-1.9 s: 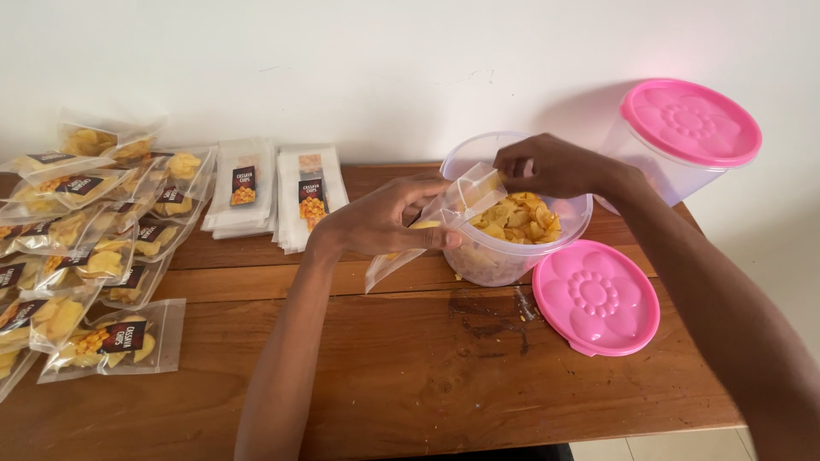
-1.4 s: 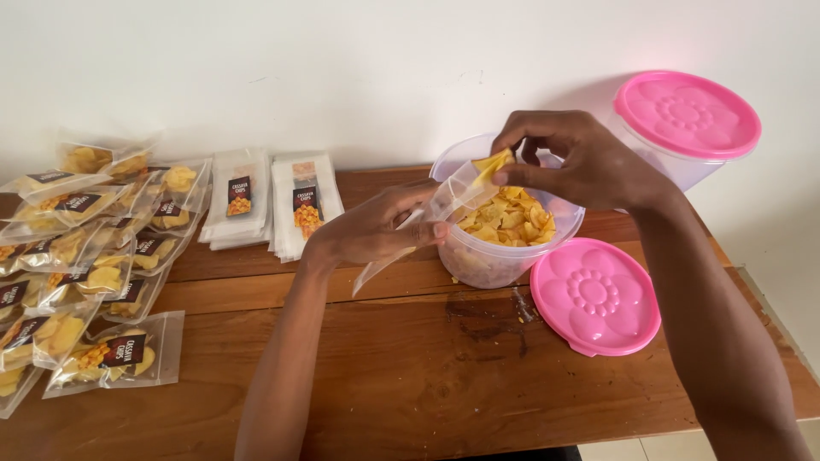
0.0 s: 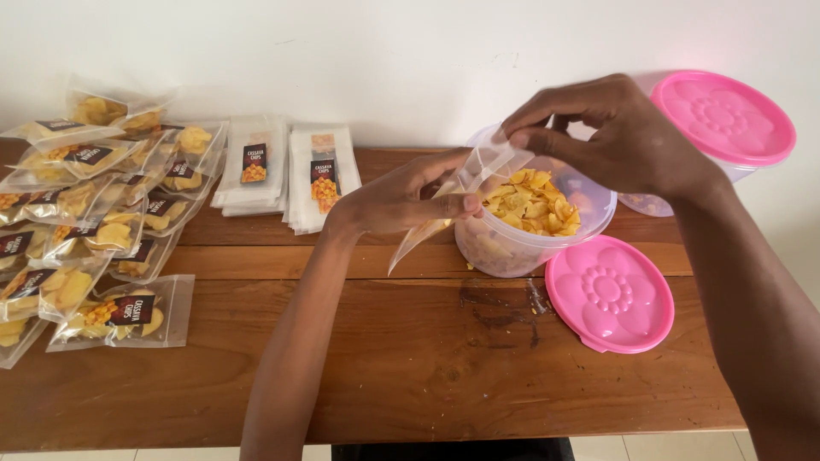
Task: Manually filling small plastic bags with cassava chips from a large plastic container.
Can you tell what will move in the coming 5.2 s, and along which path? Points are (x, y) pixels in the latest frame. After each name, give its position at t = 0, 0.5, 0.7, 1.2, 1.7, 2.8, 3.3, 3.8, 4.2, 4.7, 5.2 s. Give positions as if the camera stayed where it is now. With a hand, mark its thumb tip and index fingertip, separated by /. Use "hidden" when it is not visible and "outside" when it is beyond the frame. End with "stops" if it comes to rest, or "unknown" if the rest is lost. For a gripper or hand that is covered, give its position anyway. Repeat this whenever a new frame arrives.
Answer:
small clear plastic chip bag: (455, 199) (451, 208) (455, 207) (462, 206) (459, 197) (462, 196) (464, 197) (469, 205) (478, 211) (466, 208) (463, 210)
yellow cassava chips: hidden hidden hidden (539, 206) (559, 127) (497, 186) hidden hidden hidden hidden hidden
left hand: (476, 204)/(497, 158) (471, 216)/(487, 158) (482, 218)/(497, 152) (479, 221)/(492, 159) (487, 196)/(500, 149) (485, 196)/(514, 164) (493, 199)/(518, 190) (496, 203)/(530, 176) (506, 217)/(540, 193) (493, 217)/(522, 184) (479, 223)/(496, 166)
right hand: (516, 144)/(501, 138) (522, 241)/(514, 220) (521, 237)/(511, 223) (522, 230)/(519, 219) (572, 139)/(572, 111) (551, 178)/(523, 175) (531, 207)/(509, 189) (544, 212)/(521, 184) (537, 235)/(506, 215) (544, 228)/(517, 210) (557, 182)/(532, 176)

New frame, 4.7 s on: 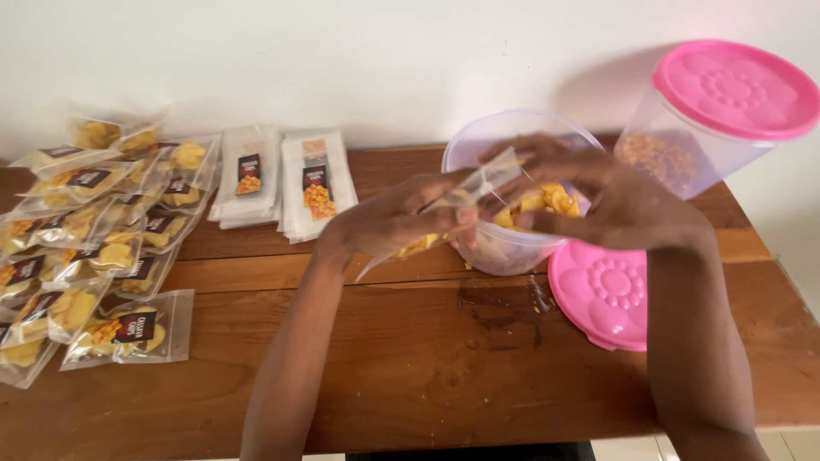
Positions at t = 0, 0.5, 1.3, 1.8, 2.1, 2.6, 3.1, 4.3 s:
yellow cassava chips: hidden hidden (543, 166) (527, 161) (480, 191) hidden hidden hidden
left hand: (467, 222)/(503, 183) (455, 229)/(476, 165) (457, 225)/(484, 159) (474, 216)/(507, 169) (463, 206)/(503, 172) (464, 202)/(509, 171) (453, 206)/(465, 139) (447, 214)/(461, 153)
right hand: (530, 228)/(499, 211) (555, 174)/(530, 169) (549, 161)/(540, 163) (533, 159)/(525, 152) (515, 171)/(507, 150) (532, 138)/(463, 135) (510, 180)/(506, 171) (526, 197)/(520, 182)

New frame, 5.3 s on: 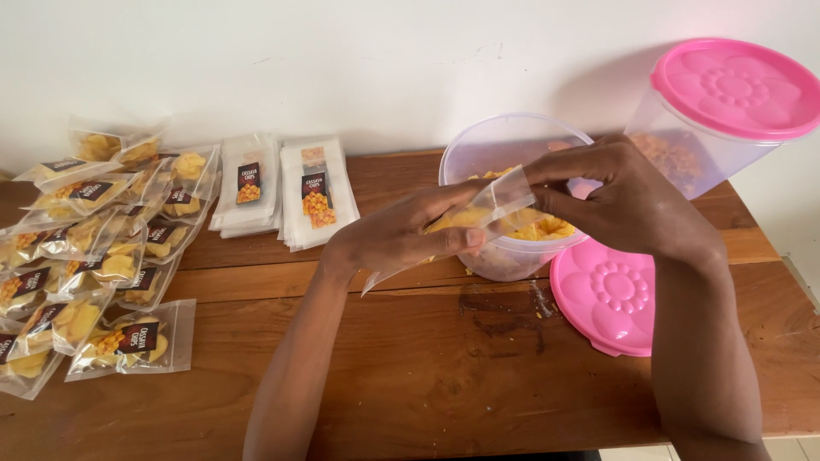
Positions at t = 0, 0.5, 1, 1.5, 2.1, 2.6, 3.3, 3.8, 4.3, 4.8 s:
small clear plastic chip bag: (451, 228) (444, 223) (448, 224) (437, 221) (435, 233) (436, 225) (426, 222) (424, 222) (425, 228) (435, 235)
yellow cassava chips: hidden hidden hidden hidden hidden (542, 165) (503, 156) (467, 201) hidden hidden
left hand: (482, 233)/(517, 201) (467, 219)/(509, 176) (467, 233)/(507, 181) (451, 236)/(476, 161) (457, 257)/(477, 170) (459, 244)/(475, 165) (453, 216)/(482, 164) (447, 218)/(490, 183) (441, 216)/(492, 185) (449, 221)/(505, 181)
right hand: (530, 195)/(505, 184) (548, 187)/(506, 187) (546, 211)/(512, 198) (531, 192)/(536, 175) (546, 197)/(536, 180) (543, 166)/(530, 151) (508, 168)/(508, 144) (505, 173)/(484, 166) (498, 213)/(470, 190) (506, 231)/(472, 204)

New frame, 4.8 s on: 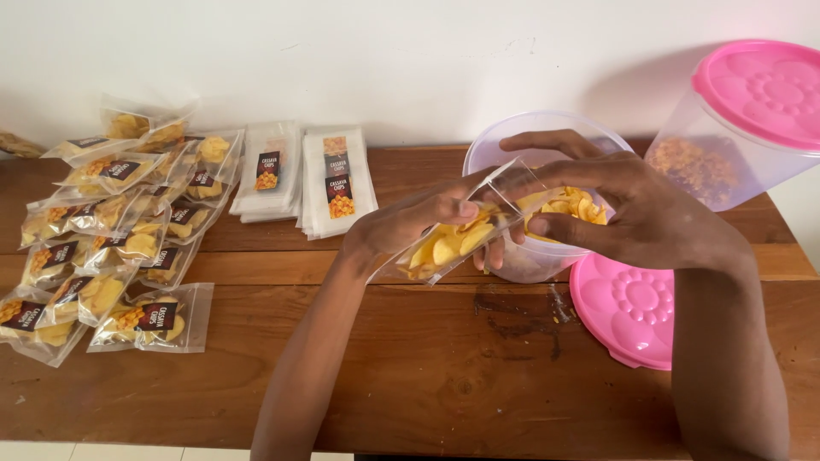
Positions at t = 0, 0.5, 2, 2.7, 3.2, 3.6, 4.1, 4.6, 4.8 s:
small clear plastic chip bag: (459, 229) (469, 234) (476, 252) (480, 246) (460, 233) (447, 221) (431, 223) (446, 228) (457, 231)
yellow cassava chips: hidden hidden hidden hidden hidden hidden hidden (527, 184) (510, 203)
left hand: (475, 215)/(534, 177) (496, 226)/(550, 171) (523, 246)/(522, 264) (518, 244)/(563, 195) (499, 241)/(538, 181) (475, 248)/(494, 156) (459, 230)/(492, 143) (474, 207)/(517, 156) (494, 221)/(535, 166)
right hand: (534, 229)/(500, 199) (535, 236)/(503, 217) (541, 282)/(508, 264) (540, 271)/(522, 250) (566, 230)/(537, 192) (536, 201)/(531, 183) (540, 185)/(539, 188) (557, 186)/(559, 169) (530, 210)/(527, 187)

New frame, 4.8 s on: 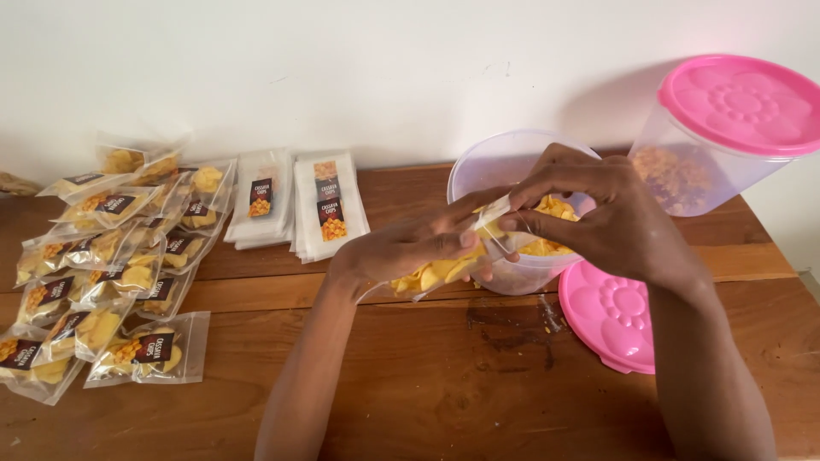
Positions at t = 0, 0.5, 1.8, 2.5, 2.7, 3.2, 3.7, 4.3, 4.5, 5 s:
yellow cassava chips: hidden hidden hidden (547, 162) (527, 183) (493, 205) (495, 212) (487, 226) (475, 230) (483, 249)
left hand: (474, 243)/(512, 189) (466, 226)/(507, 171) (464, 272)/(488, 192) (459, 235)/(499, 173) (456, 231)/(502, 183) (464, 238)/(511, 202) (480, 241)/(517, 190) (472, 239)/(512, 192) (480, 246)/(513, 191) (480, 238)/(518, 196)
right hand: (509, 230)/(505, 209) (522, 213)/(479, 220) (516, 212)/(509, 204) (557, 161)/(557, 142) (545, 183)/(543, 166) (499, 203)/(503, 188) (506, 217)/(499, 202) (510, 225)/(492, 214) (516, 232)/(501, 208) (513, 244)/(497, 231)

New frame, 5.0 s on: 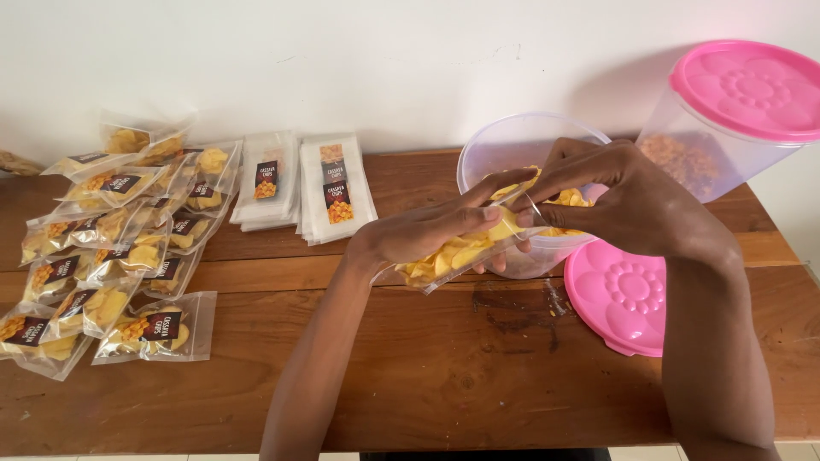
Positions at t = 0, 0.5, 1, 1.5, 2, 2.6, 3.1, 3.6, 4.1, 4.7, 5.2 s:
small clear plastic chip bag: (461, 243) (463, 239) (466, 245) (466, 249) (460, 250) (474, 238) (478, 234) (484, 217) (451, 186) (432, 204) (463, 222)
yellow cassava chips: hidden hidden hidden hidden hidden hidden hidden hidden hidden (541, 187) (579, 140)
left hand: (499, 212)/(535, 173) (493, 211)/(530, 155) (490, 207)/(517, 133) (495, 205)/(521, 124) (496, 195)/(522, 123) (505, 192)/(519, 115) (505, 197)/(519, 118) (509, 229)/(533, 162) (472, 210)/(484, 158) (437, 182)/(492, 151) (475, 199)/(497, 158)
right hand: (529, 222)/(513, 208) (553, 208)/(517, 207) (543, 268)/(499, 220) (525, 252)/(497, 219) (517, 247)/(520, 221) (523, 244)/(513, 212) (527, 226)/(521, 215) (533, 229)/(521, 188) (509, 213)/(498, 207) (512, 213)/(509, 202) (595, 149)/(587, 137)

